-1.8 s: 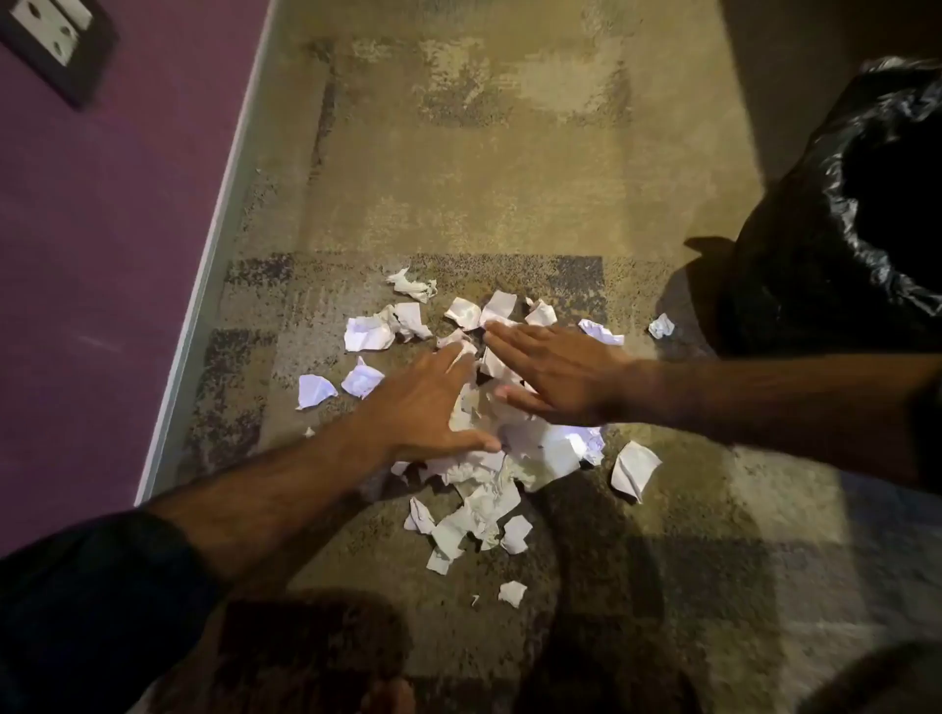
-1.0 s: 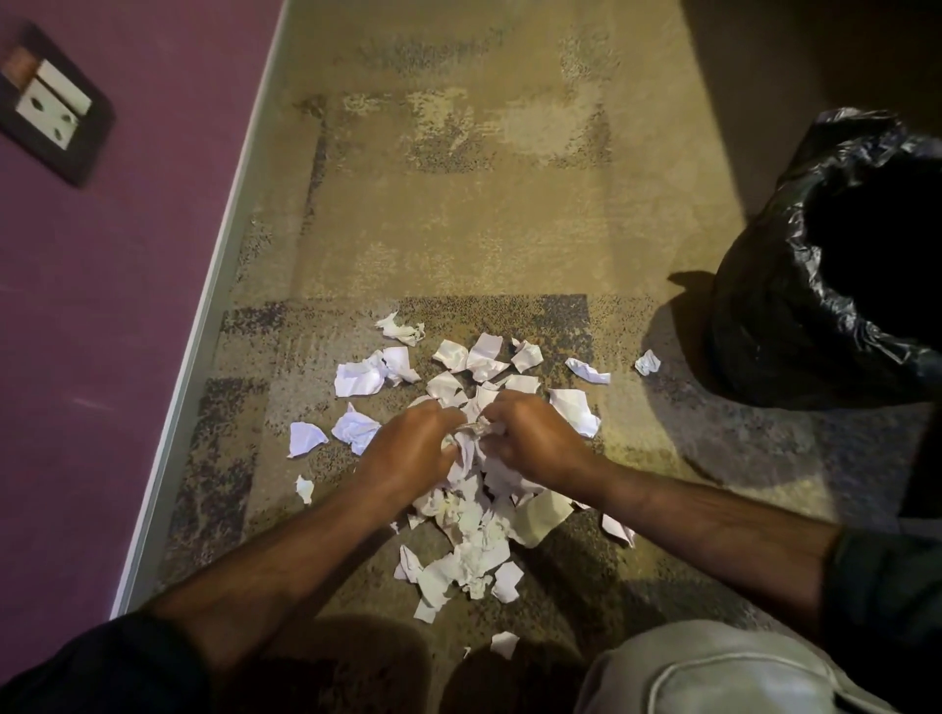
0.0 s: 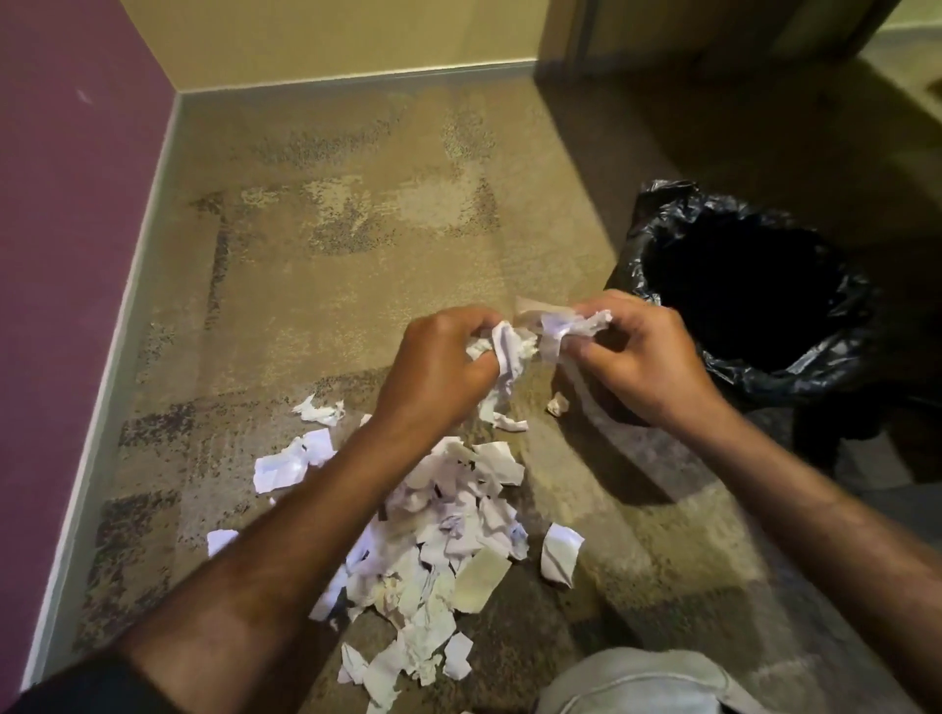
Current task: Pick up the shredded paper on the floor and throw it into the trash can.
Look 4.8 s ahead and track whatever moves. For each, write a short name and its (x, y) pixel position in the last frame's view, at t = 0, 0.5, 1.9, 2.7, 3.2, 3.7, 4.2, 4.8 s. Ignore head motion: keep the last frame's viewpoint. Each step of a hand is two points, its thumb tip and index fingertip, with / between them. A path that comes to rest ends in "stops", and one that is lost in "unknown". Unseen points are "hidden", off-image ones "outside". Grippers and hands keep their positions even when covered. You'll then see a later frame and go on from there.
bunch of torn paper scraps: (530, 336) (778, 275) hidden hidden hidden hidden hidden hidden
bunch of torn paper scraps: hidden hidden hidden (448, 475) (460, 456) (494, 366) (735, 265) (765, 276)
left hand: (506, 352)/(512, 334) (753, 259)/(737, 260) (486, 399)/(462, 358) (438, 489)/(437, 448) (443, 455)/(447, 439) (481, 360)/(491, 349) (700, 263)/(712, 253) (733, 285)/(725, 240)
right hand: (562, 342)/(558, 324) (800, 281)/(821, 258) (507, 413)/(522, 366) (463, 486)/(448, 451) (468, 453)/(462, 451) (508, 358)/(500, 358) (756, 263)/(740, 246) (762, 277)/(765, 247)

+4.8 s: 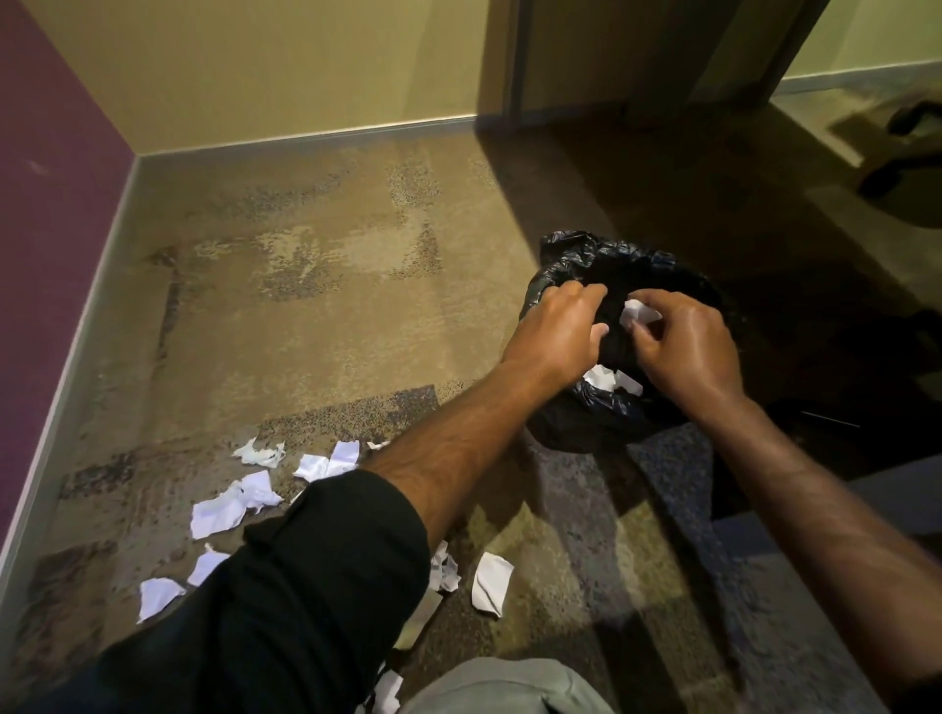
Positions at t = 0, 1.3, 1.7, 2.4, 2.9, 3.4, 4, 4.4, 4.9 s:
bunch of torn paper scraps: hidden hidden (348, 519) (338, 516) (337, 499) (373, 417) (593, 309) (604, 369) hidden
left hand: (607, 323)/(601, 283) (383, 456)/(347, 410) (362, 534)/(329, 493) (313, 538)/(330, 513) (314, 500)/(331, 479) (352, 413)/(364, 396) (569, 296)/(577, 284) (597, 300)/(598, 291) (579, 317)/(565, 265)
right hand: (633, 315)/(637, 288) (390, 450)/(409, 397) (358, 515)/(372, 483) (350, 534)/(350, 520) (353, 492)/(338, 492) (375, 415)/(371, 408) (597, 314)/(598, 311) (633, 315)/(641, 294) (591, 316)/(640, 261)

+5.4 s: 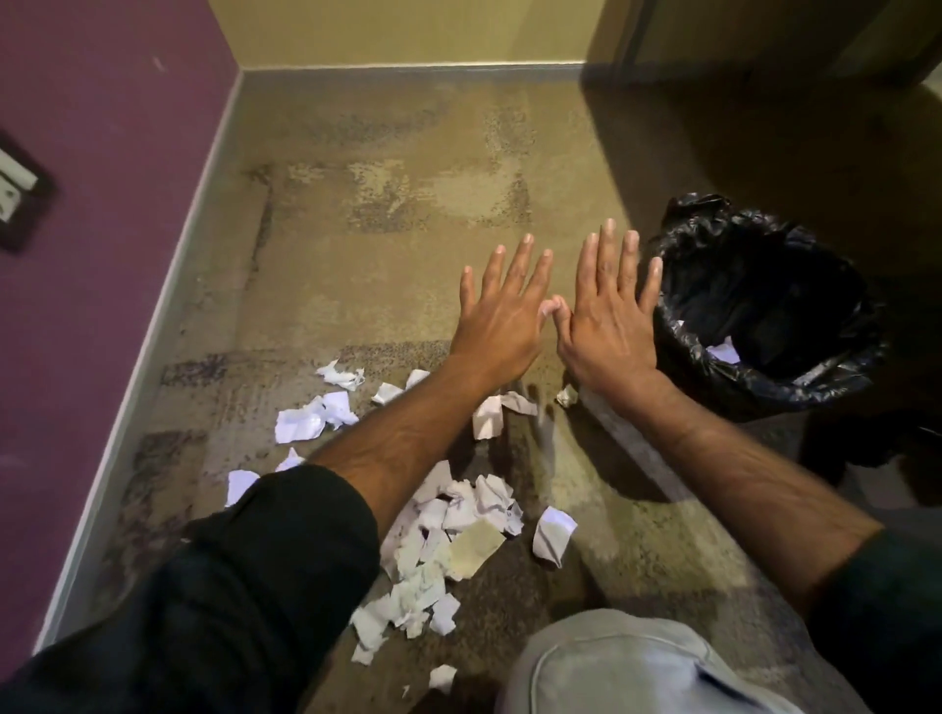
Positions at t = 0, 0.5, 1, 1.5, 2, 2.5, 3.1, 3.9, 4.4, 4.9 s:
bunch of torn paper scraps: (464, 504) (464, 504) (464, 504) (441, 496) (443, 474) (502, 355) (753, 271) (733, 317) (721, 346) hidden
left hand: (552, 301)/(541, 252) (447, 414)/(432, 374) (425, 550)/(418, 456) (416, 519)/(430, 472) (416, 479)/(426, 456) (481, 349)/(498, 336) (723, 261)/(750, 236) (766, 339)/(796, 298) (699, 251)/(703, 183) (526, 264)/(516, 207)
right hand: (558, 300)/(599, 243) (449, 411)/(469, 358) (448, 539)/(442, 451) (436, 522)/(430, 468) (434, 470)/(429, 460) (513, 346)/(506, 346) (758, 266)/(766, 244) (767, 325)/(839, 236) (721, 256)/(801, 192) (537, 254)/(582, 188)

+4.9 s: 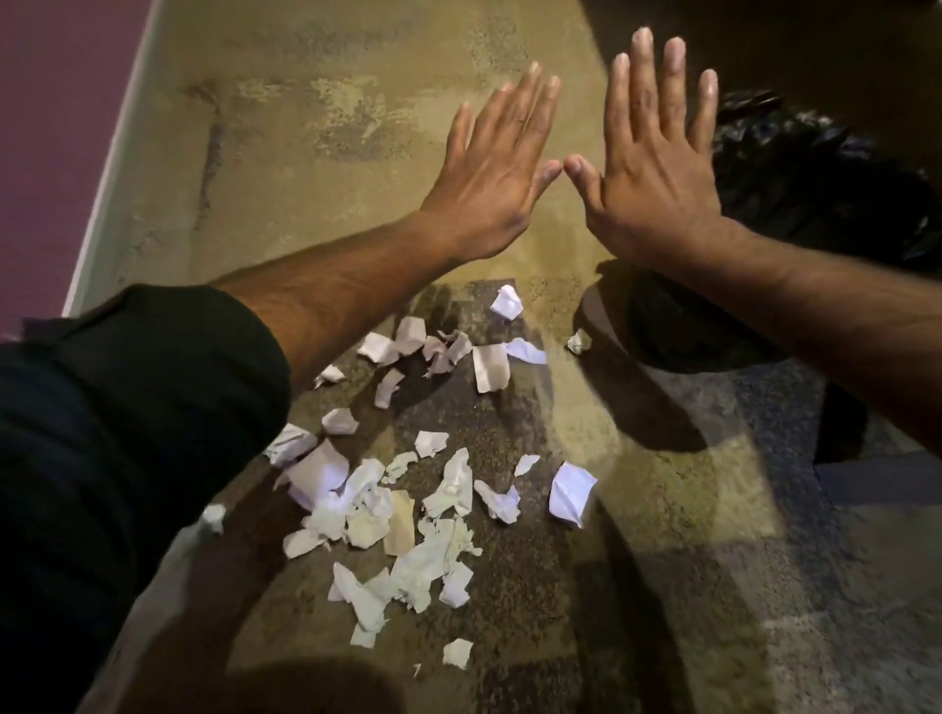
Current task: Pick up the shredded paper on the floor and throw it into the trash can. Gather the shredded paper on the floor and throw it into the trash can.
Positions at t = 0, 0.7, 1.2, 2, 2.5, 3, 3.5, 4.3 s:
bunch of torn paper scraps: (405, 530) (405, 530) (405, 530) (405, 530) (405, 530) (427, 527) (428, 526) (477, 452)
left hand: (549, 168)/(535, 93) (365, 274)/(349, 196) (416, 282)/(392, 183) (413, 449)/(384, 377) (416, 600)/(374, 471) (395, 591)/(366, 459) (395, 531)/(413, 485) (448, 445)/(470, 408)
right hand: (566, 151)/(624, 59) (392, 228)/(442, 133) (470, 282)/(517, 190) (484, 422)/(521, 353) (507, 512)/(537, 423) (477, 515)/(480, 448) (443, 518)/(421, 481) (489, 438)/(477, 418)

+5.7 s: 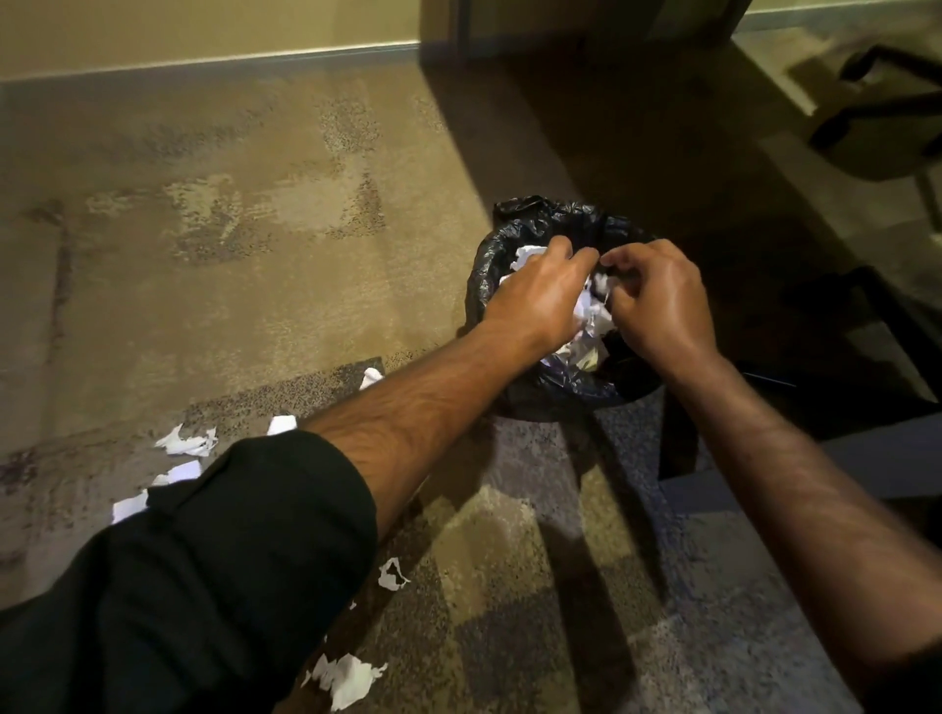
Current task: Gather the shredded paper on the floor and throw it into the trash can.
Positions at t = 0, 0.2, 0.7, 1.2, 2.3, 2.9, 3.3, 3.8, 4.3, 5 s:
bunch of torn paper scraps: (586, 306) (563, 339) stops
bunch of torn paper scraps: (276, 442) (276, 442) (276, 442) (276, 442) (276, 442) (278, 443) (265, 451) (269, 456) (268, 476) (298, 391)
left hand: (572, 312)/(589, 255) (590, 310)/(582, 251) (546, 293)/(523, 232) (398, 362)/(369, 307) (225, 504)/(155, 442) (217, 516)/(204, 438) (222, 511)/(195, 460) (274, 501)/(253, 436) (250, 501)/(256, 461) (275, 406)/(280, 366)
right hand: (619, 276)/(611, 249) (599, 289)/(634, 235) (598, 291)/(652, 242) (409, 397)/(459, 324) (353, 442)/(409, 382) (334, 470)/(355, 390) (289, 500)/(292, 417) (292, 476)/(277, 441) (294, 470)/(294, 471) (316, 403)/(318, 392)

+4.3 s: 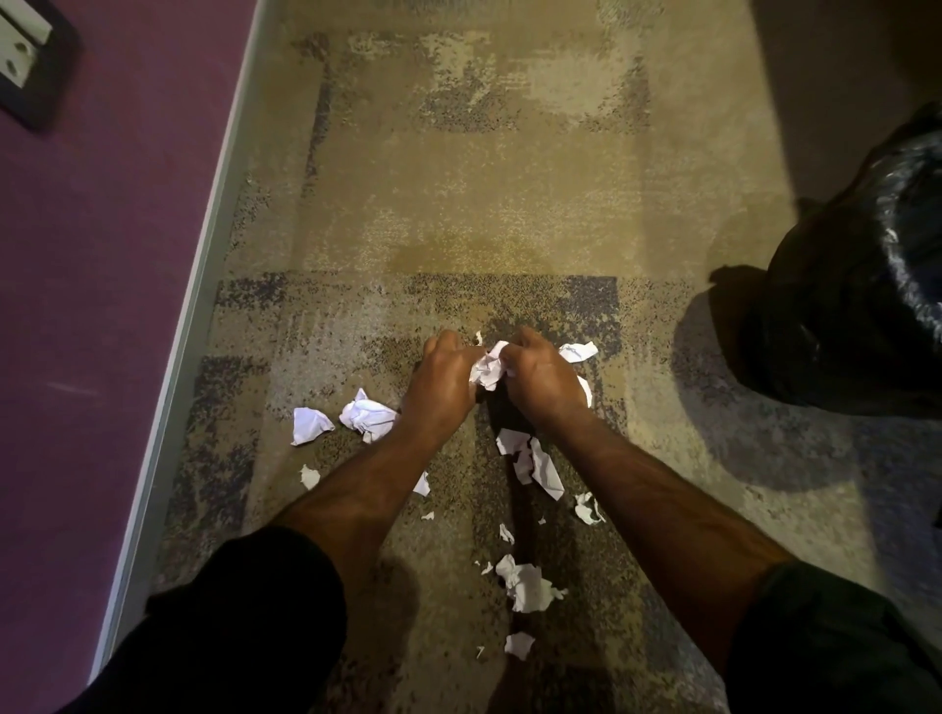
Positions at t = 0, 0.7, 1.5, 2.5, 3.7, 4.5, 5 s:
bunch of torn paper scraps: (489, 367) (589, 285) outside hidden hidden hidden hidden
bunch of torn paper scraps: (371, 420) hidden hidden hidden (396, 442) (363, 439) (398, 464)
left hand: (468, 385)/(481, 348) (551, 295)/(570, 252) outside (875, 208)/(853, 111) (367, 432)/(367, 382) (288, 485)/(349, 409) (354, 470)/(382, 447)
right hand: (516, 369)/(514, 370) (605, 305)/(604, 293) outside (926, 231)/outside (399, 457)/(431, 378) (379, 468)/(365, 422) (418, 469)/(407, 450)

